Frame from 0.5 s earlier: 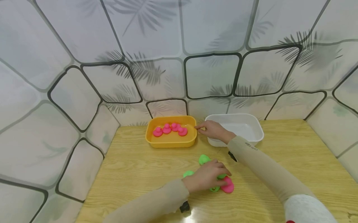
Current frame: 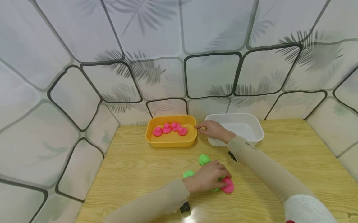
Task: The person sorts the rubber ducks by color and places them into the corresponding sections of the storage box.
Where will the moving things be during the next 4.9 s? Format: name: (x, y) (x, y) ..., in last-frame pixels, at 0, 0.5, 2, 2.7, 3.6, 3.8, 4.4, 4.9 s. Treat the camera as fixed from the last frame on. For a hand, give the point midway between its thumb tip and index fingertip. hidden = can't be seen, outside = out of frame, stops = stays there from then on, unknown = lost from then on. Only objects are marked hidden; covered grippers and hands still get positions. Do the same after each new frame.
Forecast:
pink rubber duck: (228, 185) (228, 183) (190, 147) (176, 134) (172, 135) stops
left hand: (229, 181) (228, 178) (190, 144) (177, 130) (174, 131) (172, 131) (172, 130) (179, 130)

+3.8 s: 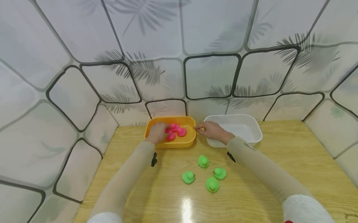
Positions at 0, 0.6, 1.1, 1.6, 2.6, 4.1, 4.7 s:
left hand: (171, 132) (171, 130) (179, 130) (188, 131) (202, 128) (206, 131) (206, 131)
right hand: (195, 130) (196, 130) (199, 129) (205, 135) (221, 154) (218, 169) (217, 172)

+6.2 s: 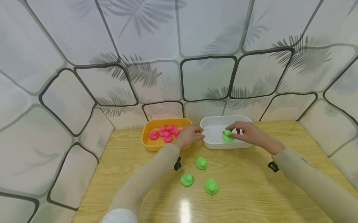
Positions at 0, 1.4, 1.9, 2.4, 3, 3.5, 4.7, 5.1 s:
green rubber duck: (211, 186) (211, 186) (211, 186) (211, 186) (211, 186) (211, 186) (216, 180) (222, 165)
right hand: (227, 134) (219, 132) (220, 131) (220, 137) (212, 173) (211, 186) (216, 180) (222, 165)

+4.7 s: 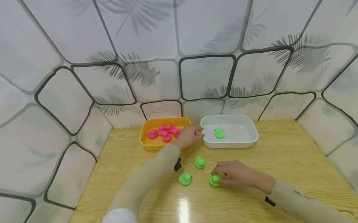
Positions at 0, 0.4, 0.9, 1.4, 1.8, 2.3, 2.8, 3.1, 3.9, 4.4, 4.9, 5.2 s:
green rubber duck: (215, 180) (221, 165) (230, 136) (233, 124) (231, 122) (234, 124) (235, 126) stops
right hand: (214, 179) (220, 164) (230, 135) (232, 123) (230, 120) (233, 123) (234, 126) (234, 125) (221, 135) (208, 158) (196, 179) (190, 177)

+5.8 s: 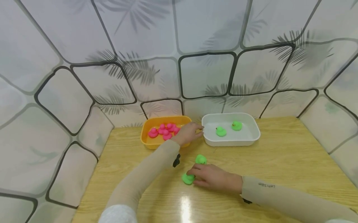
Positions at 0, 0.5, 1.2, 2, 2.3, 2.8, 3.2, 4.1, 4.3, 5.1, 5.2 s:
green rubber duck: (189, 178) (198, 180) (221, 160) (232, 130) (233, 127) (231, 133) stops
right hand: (190, 179) (200, 179) (222, 160) (234, 130) (234, 127) (232, 132) (232, 132) (231, 135) (228, 140) (212, 160) (211, 162)

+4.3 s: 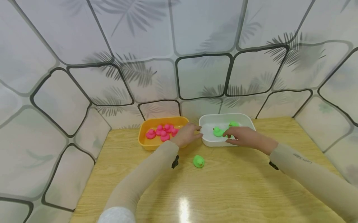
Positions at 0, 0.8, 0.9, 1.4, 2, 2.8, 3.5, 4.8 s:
green rubber duck: (199, 161) (199, 161) (199, 161) (199, 161) (201, 162) (219, 154) (237, 131) (240, 133)
right hand: (225, 140) (210, 161) (208, 163) (202, 161) (202, 163) (220, 154) (236, 131) (239, 133)

